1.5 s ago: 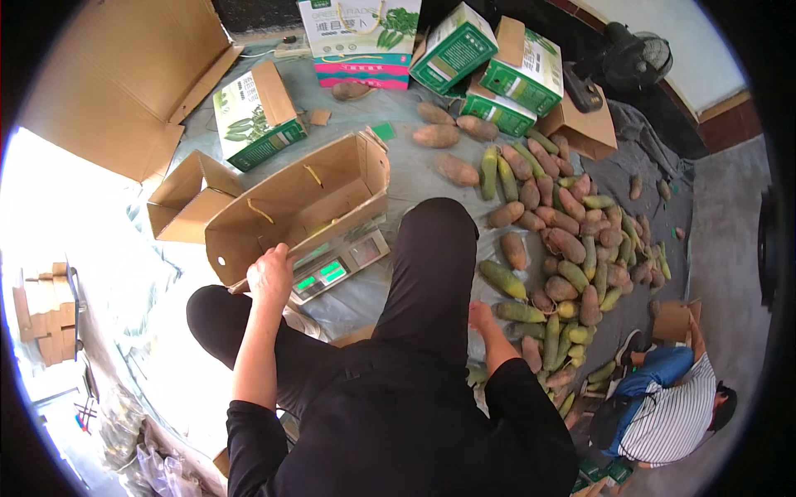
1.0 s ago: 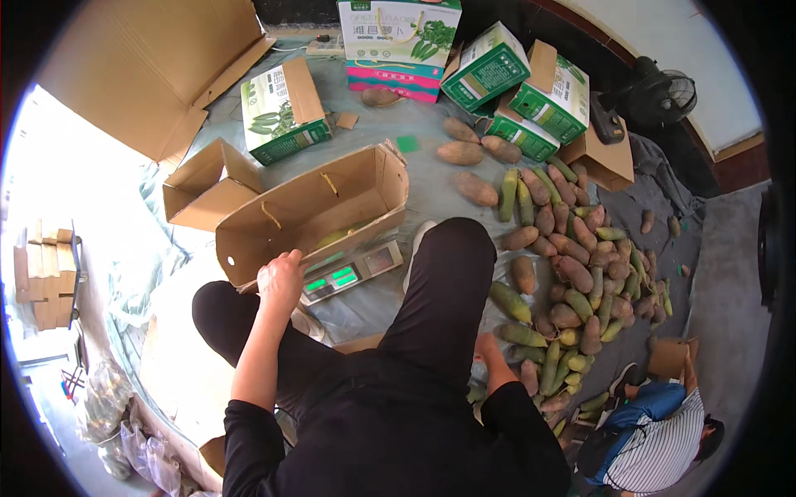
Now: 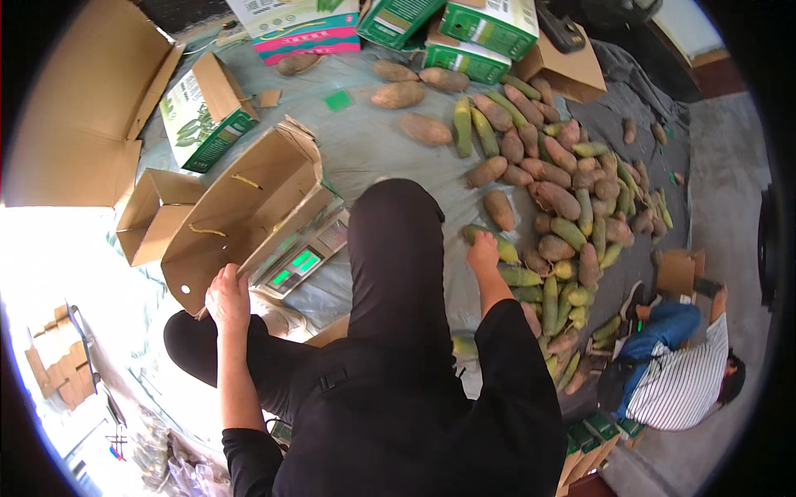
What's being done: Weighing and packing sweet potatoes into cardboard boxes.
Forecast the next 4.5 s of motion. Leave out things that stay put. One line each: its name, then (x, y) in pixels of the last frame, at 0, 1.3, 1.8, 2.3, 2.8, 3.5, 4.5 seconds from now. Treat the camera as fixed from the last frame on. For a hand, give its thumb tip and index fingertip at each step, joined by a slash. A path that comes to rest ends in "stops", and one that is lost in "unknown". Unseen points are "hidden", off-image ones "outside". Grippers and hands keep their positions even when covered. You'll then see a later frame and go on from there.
large green radish: (491, 244) hidden (485, 199) (298, 126) (294, 178) stops
oval brown sweet potato: (499, 210) (499, 210) (499, 210) (499, 210) (499, 210) (491, 209) (449, 180)
right hand: (471, 249)/(475, 235) (472, 264)/(471, 261) (487, 208)/(499, 193) (339, 126)/(351, 89) (417, 157)/(424, 144) (481, 239)/(498, 214) (450, 196)/(463, 178)

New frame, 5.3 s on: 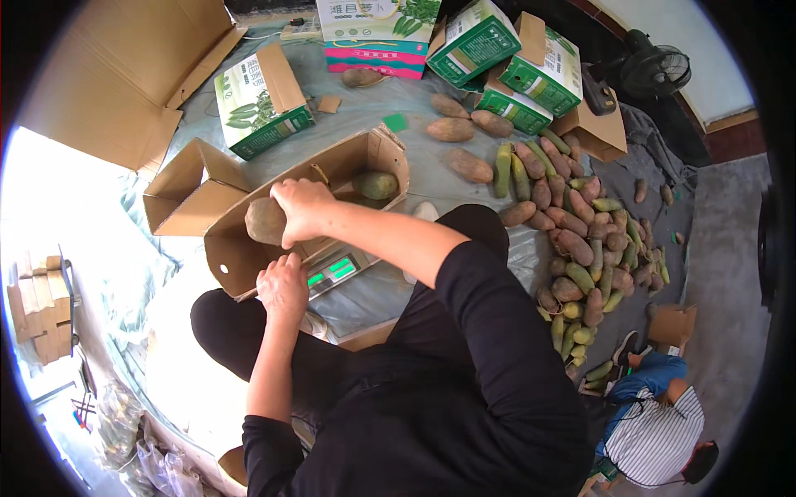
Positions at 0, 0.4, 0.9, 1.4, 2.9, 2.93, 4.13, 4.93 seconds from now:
oval brown sweet potato: (265, 220) (282, 246) stops
tapered brown sweet potato: (516, 212) (516, 212) (516, 212) (516, 212) (516, 212) (516, 212) (497, 231) (496, 189)
left hand: (302, 268)/(295, 268) (301, 270)/(295, 270) (303, 270)/(297, 268) (305, 267)/(298, 266) (292, 273)/(287, 270) (291, 273)/(286, 270) (288, 279)/(287, 271) (302, 271)/(295, 267)
right hand: (289, 243)/(280, 198) (298, 224)/(294, 194) (370, 197)/(364, 189) (372, 203)/(368, 174) (482, 247)/(488, 241) (482, 246)/(489, 239) (485, 238)/(509, 240) (491, 213)/(508, 184)

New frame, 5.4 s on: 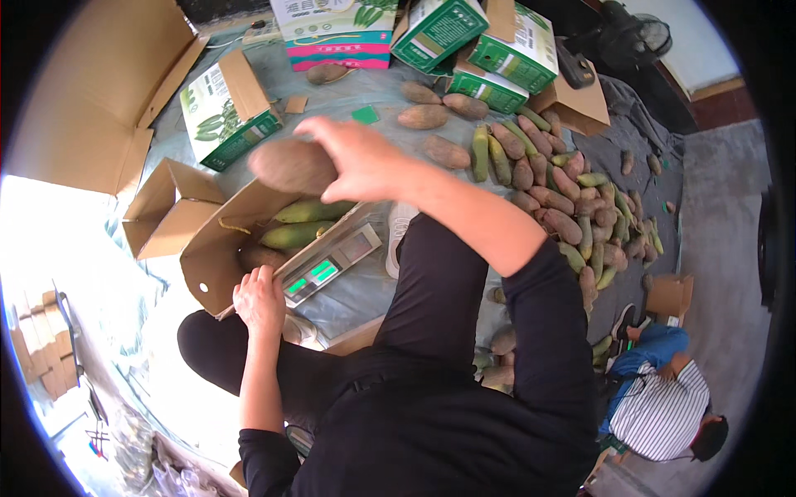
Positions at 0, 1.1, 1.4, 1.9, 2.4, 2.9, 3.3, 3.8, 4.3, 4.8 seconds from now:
tapered brown sweet potato: (294, 165) (320, 189) stops
long reddish sweet potato: hidden (528, 336) (528, 336) (529, 338) (531, 339) (528, 243) (403, 136) (269, 232) stops
left hand: (276, 278)/(271, 278) (262, 280)/(256, 275) (264, 278)/(257, 274) (271, 277)/(263, 275) (277, 276)/(270, 277) (282, 277)/(274, 278) (284, 276)/(276, 276) (284, 276)/(276, 274) (268, 276)/(259, 273) (260, 274)/(252, 270)
right hand: (327, 190)/(303, 131) (451, 321)/(457, 314) (498, 316)/(503, 308) (519, 331)/(521, 324) (533, 331)/(538, 322) (544, 250)/(554, 238) (438, 142)/(448, 108) (349, 158)/(344, 142) (505, 252)/(505, 248) (480, 337)/(480, 338)

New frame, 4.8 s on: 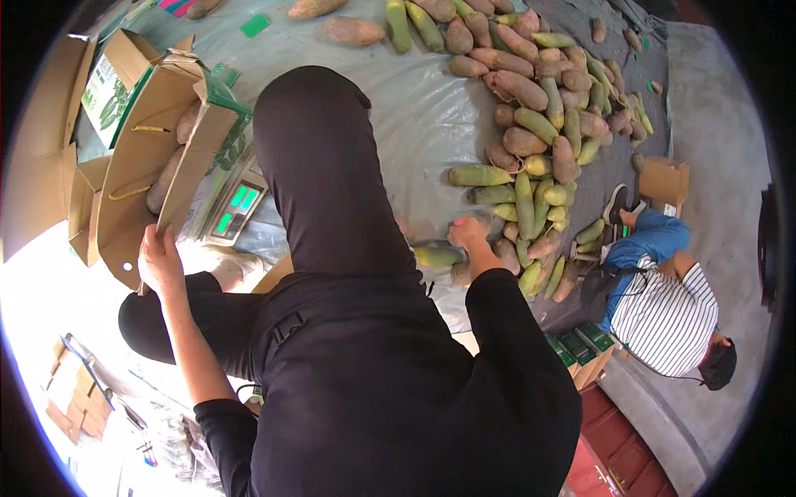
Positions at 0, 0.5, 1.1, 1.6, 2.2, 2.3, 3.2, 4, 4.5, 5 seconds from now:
plump dusty sweet potato: (470, 229) (470, 234) (464, 219) (460, 221) (429, 94) (420, 65) (203, 155) stops
thick brown sweet potato: (403, 230) (403, 230) (403, 230) (403, 230) (403, 230) (403, 230) (403, 230) (403, 230) (403, 230) (379, 211)
right hand: (452, 228)/(453, 229) (476, 232)/(481, 230) (474, 214)/(486, 219) (464, 209)/(463, 220) (420, 133)/(437, 117) (410, 98)/(427, 74) (249, 26)/(255, 0) (294, 90)/(295, 75) (375, 144)/(380, 134) (390, 225)/(396, 205)

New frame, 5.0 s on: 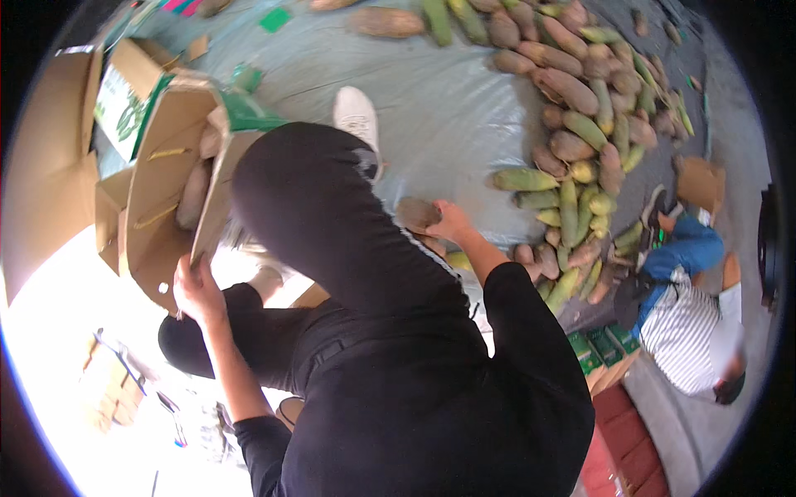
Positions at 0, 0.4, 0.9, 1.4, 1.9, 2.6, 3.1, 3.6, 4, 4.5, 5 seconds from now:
thick brown sweet potato: (419, 214) (438, 180) (466, 131) outside (162, 199) (210, 210) stops
left hand: (200, 258)/(193, 258) (212, 249)/(205, 247) (214, 251)/(200, 242) (151, 280)/(127, 274) (167, 272)/(141, 263) (161, 268)/(140, 258) (159, 270)/(139, 260) (156, 269)/(138, 260) (156, 268)/(137, 262) (161, 262)/(149, 258) (152, 269)/(151, 258)
right hand: (430, 228)/(436, 207) (425, 213)/(434, 192) (450, 153)/(468, 118) (244, 56)/outside (168, 231)/(127, 219) (224, 59)/(213, 36) (481, 190)/(482, 182) (471, 210)/(471, 203) (472, 208)/(473, 198) (404, 72)/(401, 59) (236, 59)/(240, 41)

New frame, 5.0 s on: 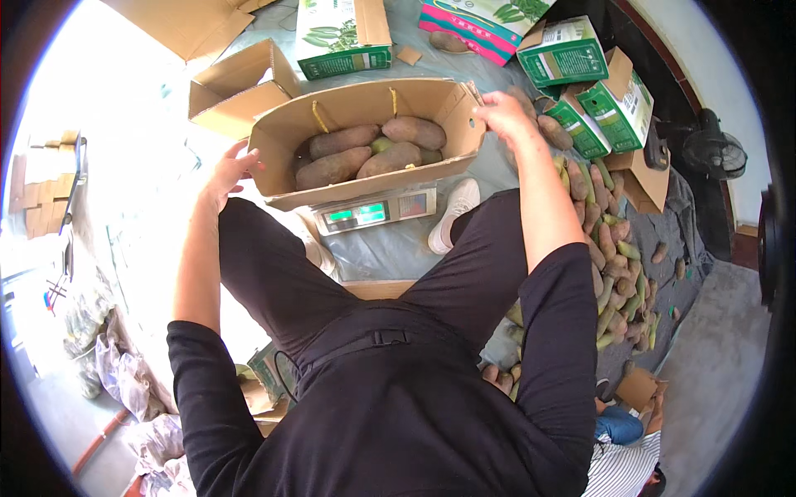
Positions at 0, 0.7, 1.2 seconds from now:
cardboard box with yellow handles: (367, 143) (368, 138) (337, 127)
left hand: (259, 150)/(249, 141) (276, 142)/(271, 141) (244, 137)/(249, 145)
right hand: (473, 110)/(476, 100) (472, 113)/(472, 112) (459, 80)/(456, 82)

